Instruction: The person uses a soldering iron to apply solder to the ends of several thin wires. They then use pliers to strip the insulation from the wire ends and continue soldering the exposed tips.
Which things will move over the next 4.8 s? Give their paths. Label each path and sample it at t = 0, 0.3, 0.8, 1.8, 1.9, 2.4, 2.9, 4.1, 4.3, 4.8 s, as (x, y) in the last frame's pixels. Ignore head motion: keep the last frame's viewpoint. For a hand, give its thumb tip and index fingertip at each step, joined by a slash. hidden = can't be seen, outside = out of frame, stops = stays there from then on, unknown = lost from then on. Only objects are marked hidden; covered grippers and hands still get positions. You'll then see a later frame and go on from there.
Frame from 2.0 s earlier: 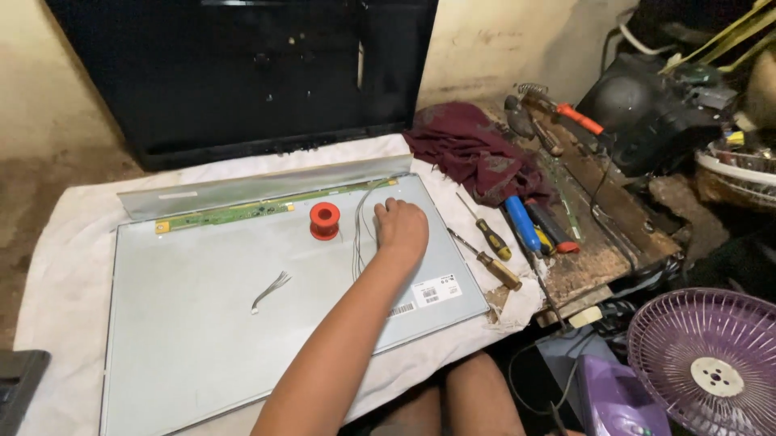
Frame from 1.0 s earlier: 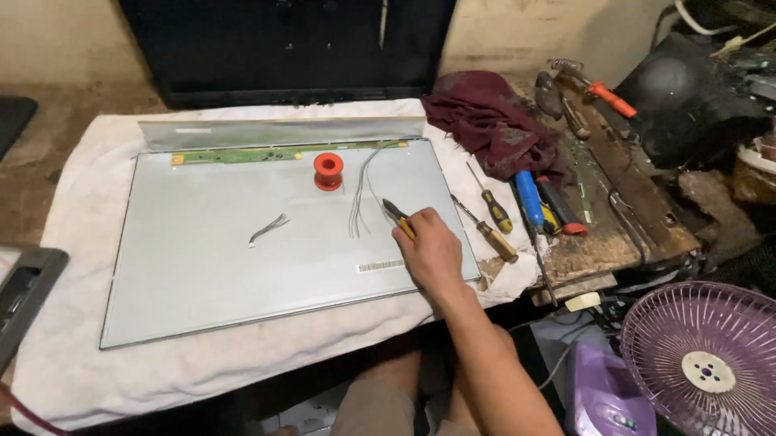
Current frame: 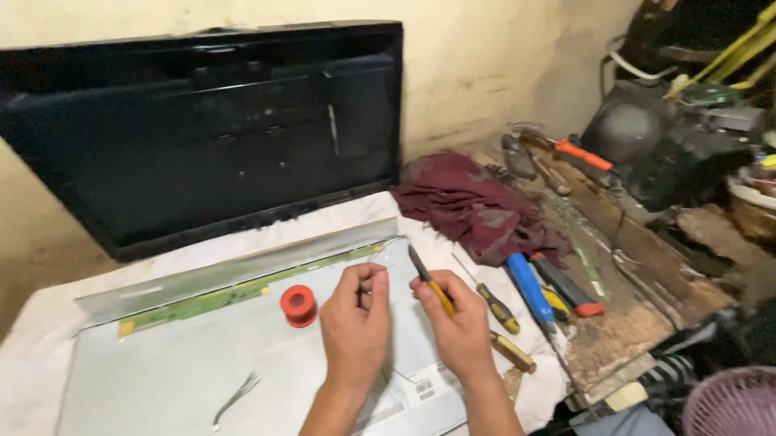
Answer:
yellow-handled cutting pliers: (432, 285) (416, 297) (415, 306) (479, 289) (461, 293) (483, 291) (533, 288) (449, 317) stops
bundle of long thin grey wires: (386, 285) (378, 290) (382, 289) (396, 295) (394, 295) (385, 320) (388, 315) (398, 314) stops
left hand: (381, 277)/(383, 277) (370, 278)/(375, 277) (376, 284)/(381, 281) (400, 287)/(402, 285) (397, 289)/(399, 287) (395, 311)/(376, 261) (444, 365)/(445, 344) (410, 302)/(414, 298) stops
right hand: (419, 287)/(415, 287) (408, 303)/(400, 293) (409, 313)/(403, 306) (463, 288)/(463, 307) (448, 293)/(443, 306) (470, 288)/(472, 300) (521, 285)/(514, 294) (442, 323)/(449, 331) (440, 322)/(459, 339) (440, 326)/(454, 333)

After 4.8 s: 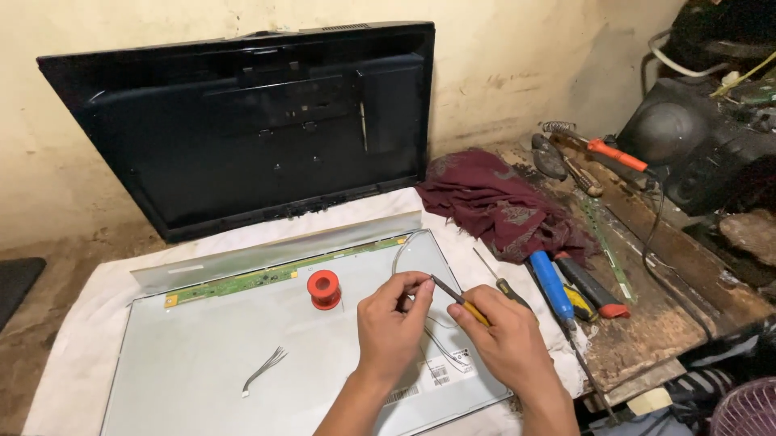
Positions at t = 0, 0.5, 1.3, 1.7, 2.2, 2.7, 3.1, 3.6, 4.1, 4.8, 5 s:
yellow-handled cutting pliers: (464, 303) (555, 284) (588, 284) (585, 281) (548, 271) (470, 308) (468, 308) (531, 303) (598, 299) (483, 313) (483, 314)
bundle of long thin grey wires: (417, 297) (433, 289) (433, 299) (431, 305) (429, 301) (422, 300) (420, 301) (428, 300) (437, 295) (424, 292) (425, 294)
left hand: (429, 285)/(429, 284) (425, 284)/(431, 282) (463, 330)/(466, 318) (462, 368)/(466, 373) (432, 288)/(435, 280) (425, 284)/(431, 281) (428, 286)/(434, 281) (423, 294)/(427, 299) (442, 288)/(442, 286) (443, 291)/(447, 290) (443, 292)/(447, 291)
right hand: (455, 309)/(469, 317) (545, 267)/(541, 285) (588, 270)/(582, 277) (582, 269)/(576, 278) (575, 270)/(553, 259) (459, 312)/(460, 305) (457, 312)/(460, 309) (534, 277)/(535, 297) (588, 282)/(568, 291) (474, 318)/(474, 318) (473, 320)/(474, 318)

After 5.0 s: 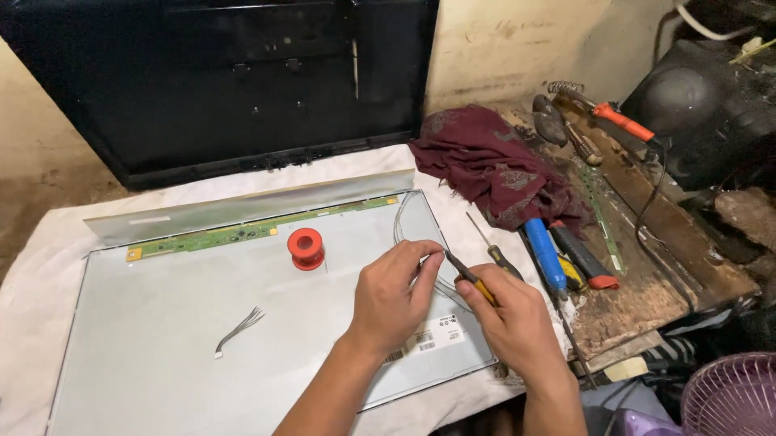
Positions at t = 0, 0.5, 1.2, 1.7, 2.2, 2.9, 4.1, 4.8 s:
yellow-handled cutting pliers: (475, 281) (474, 282) (599, 263) (557, 262) (511, 276) (468, 315) (512, 303) (465, 243)
bundle of long thin grey wires: (415, 257) (415, 257) (418, 272) (426, 271) (423, 268) (422, 266) (434, 277) (413, 258)
left hand: (436, 255)/(439, 255) (436, 257)/(440, 257) (420, 251)/(425, 253) (434, 252)/(436, 249) (442, 264)/(442, 252) (412, 246)/(418, 234) (419, 288)/(438, 267) (432, 255)/(441, 249)
right hand: (464, 287)/(465, 284) (460, 286)/(480, 299) (595, 241)/(566, 262) (536, 254)/(527, 270) (494, 280)/(501, 285) (473, 331)/(469, 320) (509, 320)/(512, 311) (450, 251)/(452, 249)

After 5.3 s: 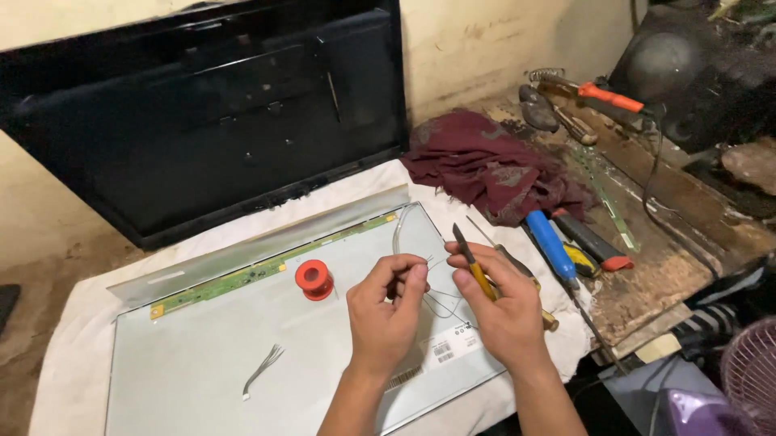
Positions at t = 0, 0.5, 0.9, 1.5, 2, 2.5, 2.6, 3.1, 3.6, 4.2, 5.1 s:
yellow-handled cutting pliers: (474, 265) (459, 292) (459, 290) (461, 291) (463, 291) (476, 288) (476, 287) (460, 300) (460, 302) (473, 293) (580, 253)
left hand: (419, 268)/(423, 268) (411, 265)/(415, 267) (416, 269)/(419, 272) (414, 271)/(421, 271) (416, 270)/(421, 272) (420, 273)/(423, 271) (418, 274)/(426, 268) (415, 288)/(443, 258) (418, 294)/(444, 258) (428, 275)/(431, 277) (426, 274)/(449, 269)
right hand: (458, 270)/(450, 259) (450, 301)/(447, 290) (451, 298)/(454, 295) (453, 299)/(458, 299) (456, 299)/(460, 299) (465, 292)/(481, 305) (466, 294)/(475, 301) (454, 311)/(457, 302) (453, 312)/(465, 304) (464, 294)/(480, 307) (624, 249)/(591, 233)

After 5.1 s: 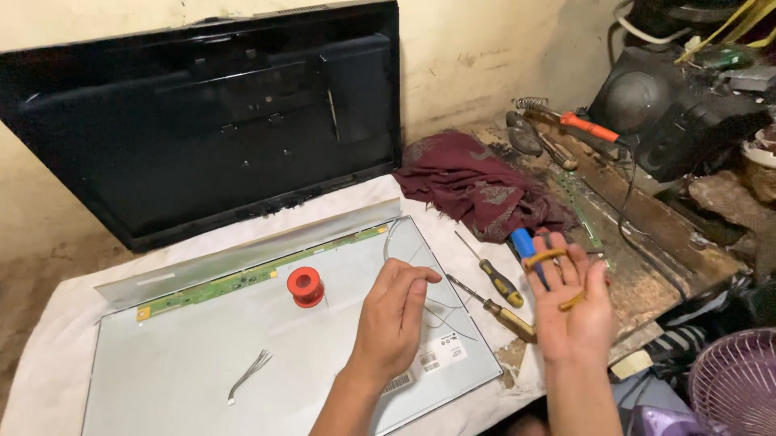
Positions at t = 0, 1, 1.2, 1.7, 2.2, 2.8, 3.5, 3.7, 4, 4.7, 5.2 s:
yellow-handled cutting pliers: (560, 269) (473, 310) (476, 311) (471, 297) (559, 266) (568, 257) (543, 265) (536, 265) (511, 265) stops
left hand: (417, 282)/(438, 279) (431, 291)/(441, 274) (432, 292)/(440, 277) (424, 285)/(429, 288) (426, 280)/(431, 282) (383, 267)/(374, 234) (377, 279)/(397, 249) (382, 273)/(394, 249) (388, 280)/(402, 257) (418, 319)/(417, 325) (422, 318)/(421, 308)
right hand: (599, 266)/(570, 251) (460, 316)/(474, 320) (460, 313)/(482, 323) (498, 275)/(493, 289) (574, 259)/(555, 263) (597, 262)/(572, 253) (527, 263)/(519, 261) (522, 267)/(520, 260) (502, 281)/(512, 264) (472, 314)/(468, 282) (581, 148)/(557, 158)

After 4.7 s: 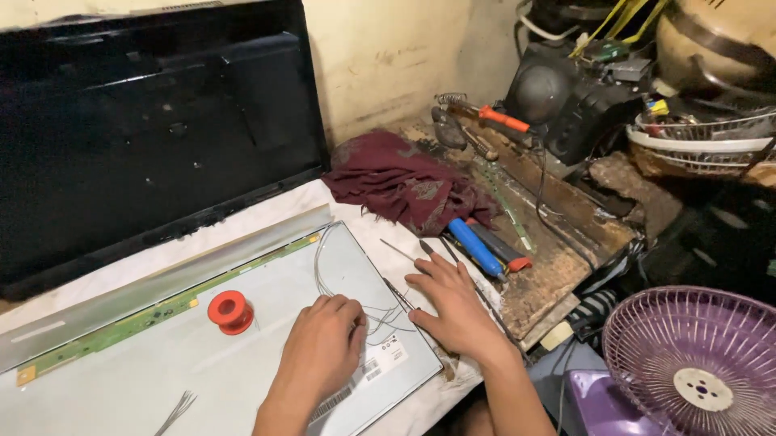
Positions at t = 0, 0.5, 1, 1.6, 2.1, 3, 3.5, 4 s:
orange-handled soldering iron: (491, 114) (491, 114) (509, 92) (418, 247) (343, 316) (472, 253) (475, 265) (431, 284)
red solder spool: (230, 311) (230, 311) (230, 311) (285, 305) (316, 331) (301, 319) (293, 313) (293, 313)
bundle of long thin grey wires: (352, 303) (340, 300) (338, 309) (338, 309) (338, 309) (338, 309) (358, 317) (340, 305)
left hand: (359, 325)/(358, 331) (364, 323)/(362, 313) (323, 296)/(318, 280) (290, 308)/(271, 300) (328, 332)/(322, 333) (332, 329)/(343, 286) (371, 354)/(373, 347) (318, 353)/(319, 353)
right hand: (412, 311)/(406, 280) (498, 139)/(478, 150) (526, 100)/(521, 96) (411, 283)/(424, 253) (354, 352)/(348, 344) (452, 273)/(466, 269) (470, 294)/(474, 279) (460, 313)/(455, 277)

